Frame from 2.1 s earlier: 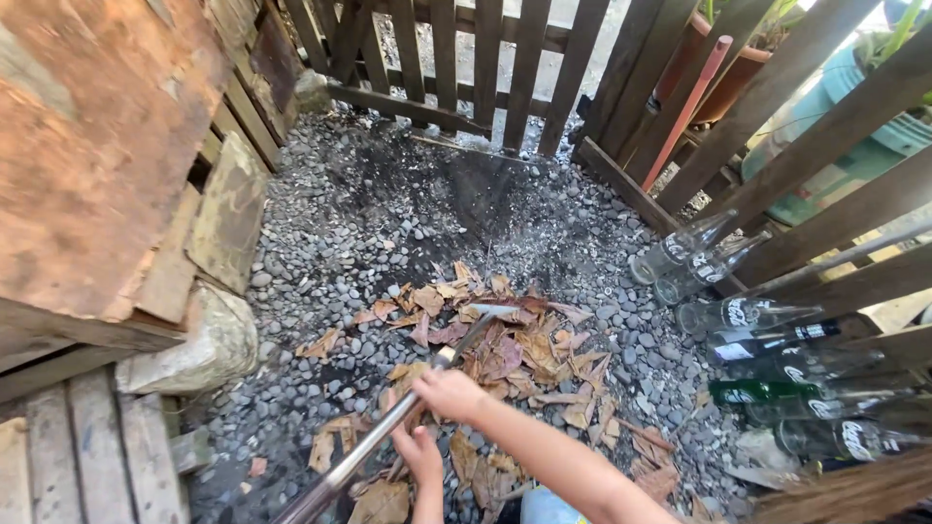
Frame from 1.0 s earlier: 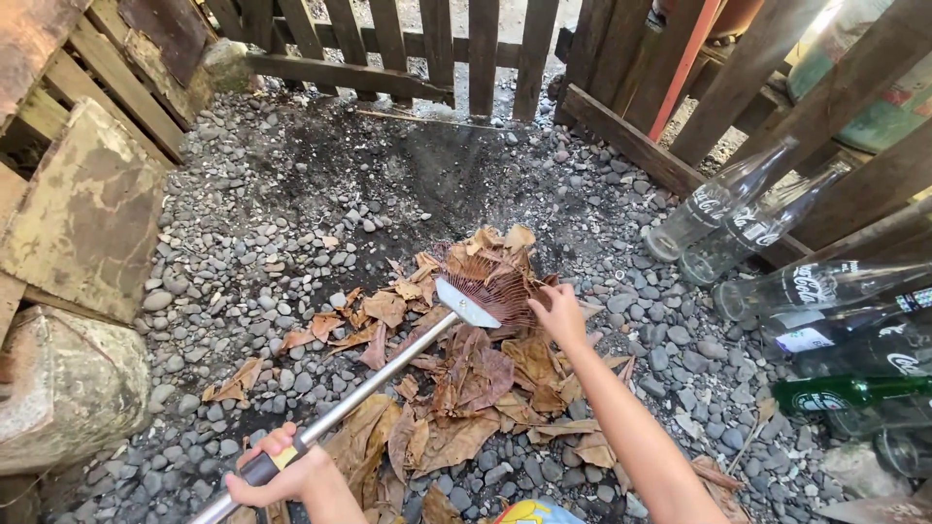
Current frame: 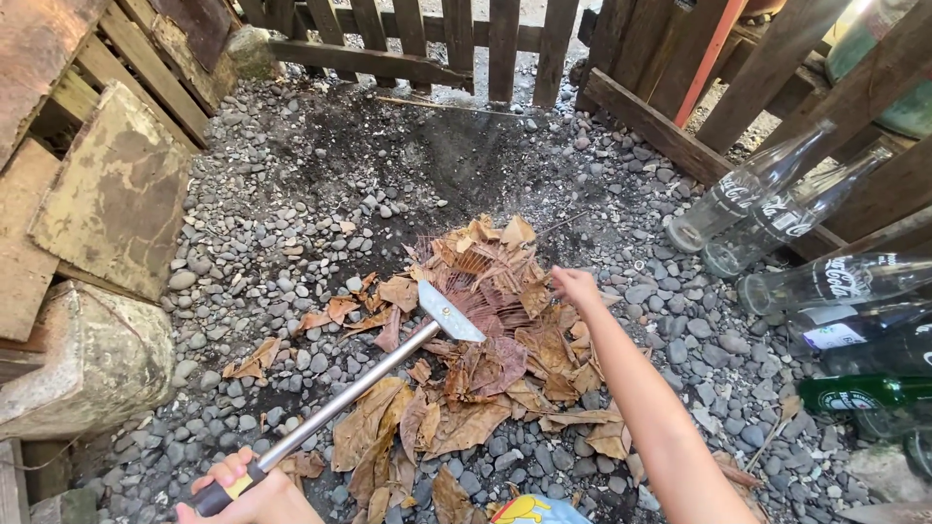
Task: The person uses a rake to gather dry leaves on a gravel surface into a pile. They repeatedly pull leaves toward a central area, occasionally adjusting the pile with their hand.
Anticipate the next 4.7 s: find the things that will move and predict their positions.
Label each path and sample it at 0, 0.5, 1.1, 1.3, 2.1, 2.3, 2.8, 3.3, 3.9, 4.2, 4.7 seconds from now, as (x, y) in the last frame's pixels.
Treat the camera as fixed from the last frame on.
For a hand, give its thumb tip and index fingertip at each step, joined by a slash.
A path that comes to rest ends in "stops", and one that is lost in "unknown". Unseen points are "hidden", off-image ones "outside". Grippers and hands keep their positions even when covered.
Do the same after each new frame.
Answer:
metal-handled leaf rake: (309, 425) (306, 448) (299, 459) (303, 458) (300, 461) (304, 456) (300, 460) stops
left hand: (176, 510)/(213, 488) (165, 523)/(203, 502) outside/(178, 517) outside/(190, 517) (174, 520)/(209, 494) (188, 514)/(221, 490) (189, 511)/(223, 488) (199, 507)/(230, 487) (198, 511)/(231, 489) (202, 505)/(232, 484) (204, 502)/(234, 482)
right hand: (551, 267)/(549, 279) (525, 274)/(532, 278) (559, 276)/(563, 293) (535, 248)/(526, 272) (554, 251)/(545, 271) (527, 261)/(529, 260) (554, 258)/(553, 259) (519, 247)/(526, 251) (516, 266)/(515, 240) (525, 262)/(532, 263) (522, 258)/(525, 260)

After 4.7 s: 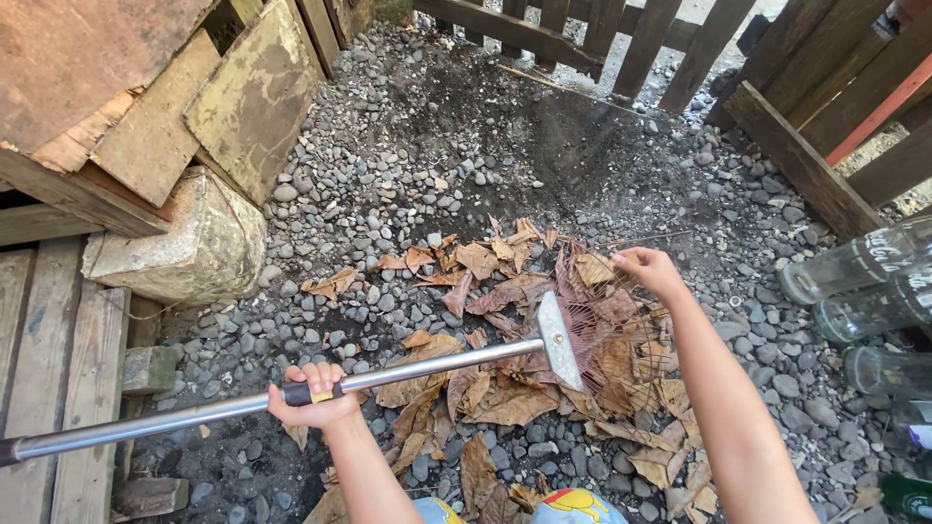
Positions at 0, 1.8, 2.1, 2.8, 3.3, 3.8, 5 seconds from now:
metal-handled leaf rake: (355, 383) (445, 299) (425, 273) (301, 451) hidden hidden hidden
pile of dry brown leaves: (542, 342) (521, 323) (521, 323) (521, 323) (521, 323) hidden hidden
right hand: (610, 257)/(612, 260) (466, 292)/(453, 283) (444, 322)/(412, 264) (244, 491)/(235, 450) outside unknown

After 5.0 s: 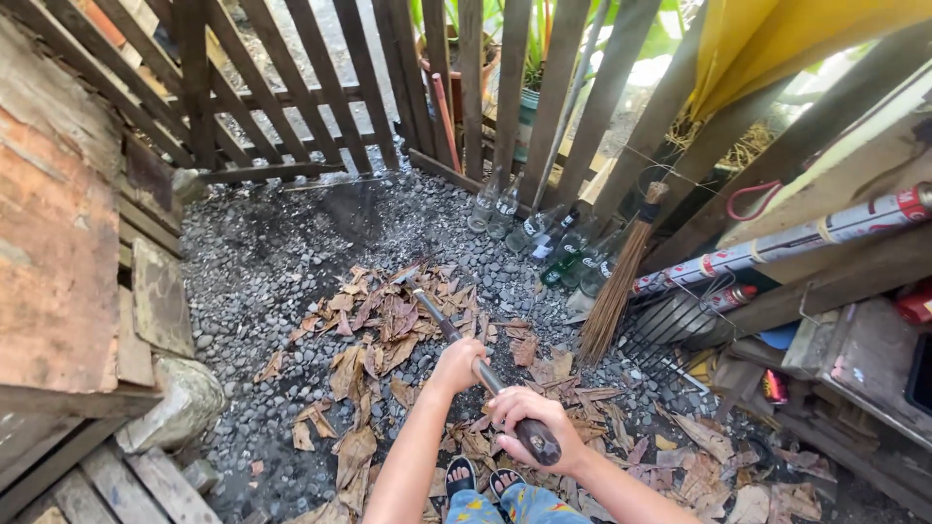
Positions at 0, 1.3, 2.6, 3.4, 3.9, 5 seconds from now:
metal-handled leaf rake: (454, 338) (362, 310) (519, 406) (450, 413) (357, 410) (458, 413)
pile of dry brown leaves: (400, 320) (347, 307) (448, 390) (428, 379) (381, 351) (426, 365)
left hand: (489, 361)/(483, 367) (387, 326)/(403, 322) (550, 410)/(550, 422) (493, 404)/(489, 434) (399, 407)/(403, 413) (504, 404)/(503, 422)
right hand: (497, 437)/(507, 435) (408, 372)/(403, 394) outside outside (450, 512)/outside (628, 496)/(622, 515)

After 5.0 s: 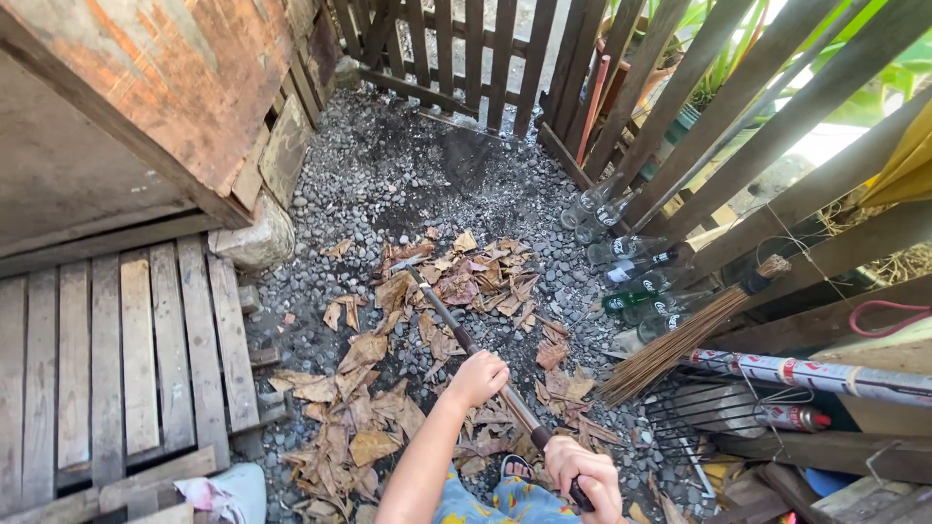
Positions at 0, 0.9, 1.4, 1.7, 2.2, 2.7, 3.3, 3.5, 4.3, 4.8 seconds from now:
metal-handled leaf rake: (467, 344) (425, 339) (365, 320) (384, 323) (432, 356) (463, 390) (368, 381) (361, 378) (428, 373) (487, 389)
pile of dry brown leaves: (463, 288) (450, 298) (414, 276) (414, 283) (431, 296) (452, 316) (428, 311) (422, 306) (430, 310) (458, 314)
left hand: (510, 368)/(500, 384) (471, 351)/(460, 374) (417, 327)/(416, 348) (433, 333)/(429, 354) (490, 361)/(477, 388) (520, 381)/(509, 406) (413, 362)/(410, 387) (404, 372)/(403, 386) (473, 372)/(474, 372) (537, 385)/(533, 403)
right hand: (579, 478)/(564, 495) (579, 467)/(562, 487) (449, 421)/(444, 437) (486, 413)/(481, 431) (583, 457)/(586, 476) (685, 508)/(676, 523) (489, 476)/(493, 496) (477, 483)/(481, 495) (586, 448)/(593, 463) (704, 487)/(703, 497)

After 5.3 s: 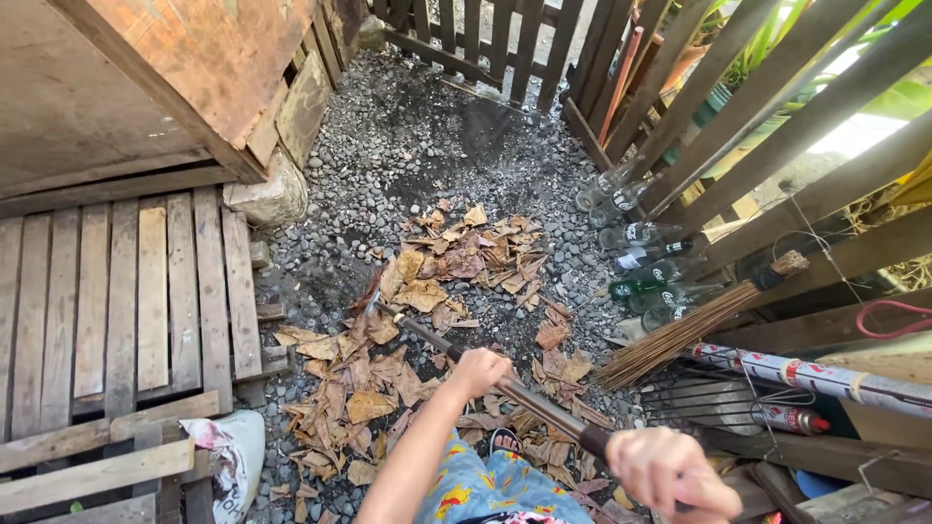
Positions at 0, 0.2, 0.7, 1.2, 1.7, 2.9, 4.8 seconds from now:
metal-handled leaf rake: (466, 360) (471, 353) (491, 243) (495, 260) (517, 327) (500, 423) (469, 370)
pile of dry brown leaves: (454, 268) (449, 253) (463, 222) (465, 220) (450, 253) (438, 308) (419, 293)
left hand: (509, 360)/(504, 383) (530, 368)/(508, 381) (519, 278)/(516, 278) (515, 291)/(508, 304) (542, 345)/(532, 339) (541, 486)/(510, 469) (509, 419)/(478, 412)
right hand: (671, 493)/(666, 513) (754, 504)/(736, 512) (562, 391)/(546, 411) (499, 391)/(496, 408) outside outside outside

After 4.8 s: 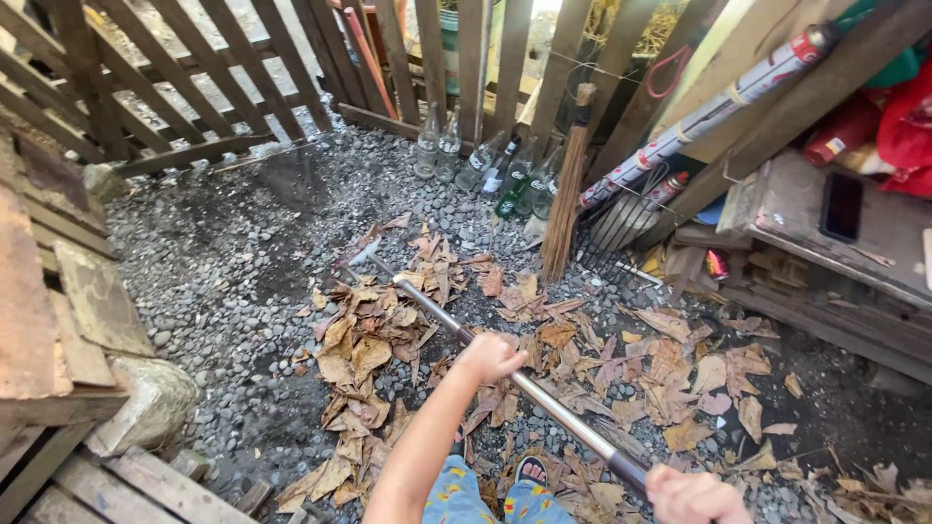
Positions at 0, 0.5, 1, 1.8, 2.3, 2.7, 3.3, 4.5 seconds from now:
metal-handled leaf rake: (473, 342) (458, 321) (461, 317) (553, 417) (554, 406) (426, 369) (395, 367) (540, 393)
pile of dry brown leaves: (382, 327) (389, 307) (378, 297) (432, 341) (430, 365) (394, 352) (391, 333) (456, 392)
left hand: (528, 351)/(504, 370) (490, 334)/(479, 349) (491, 344)/(485, 335) (594, 462)/(556, 446) (614, 445)/(585, 432) (468, 364)/(453, 377) (435, 370)/(431, 370) (589, 412)/(575, 390)
right hand: (677, 515)/outside (548, 448)/(555, 485) (584, 449)/(577, 489) outside outside outside (511, 457)/(496, 413) (736, 476)/(677, 430)

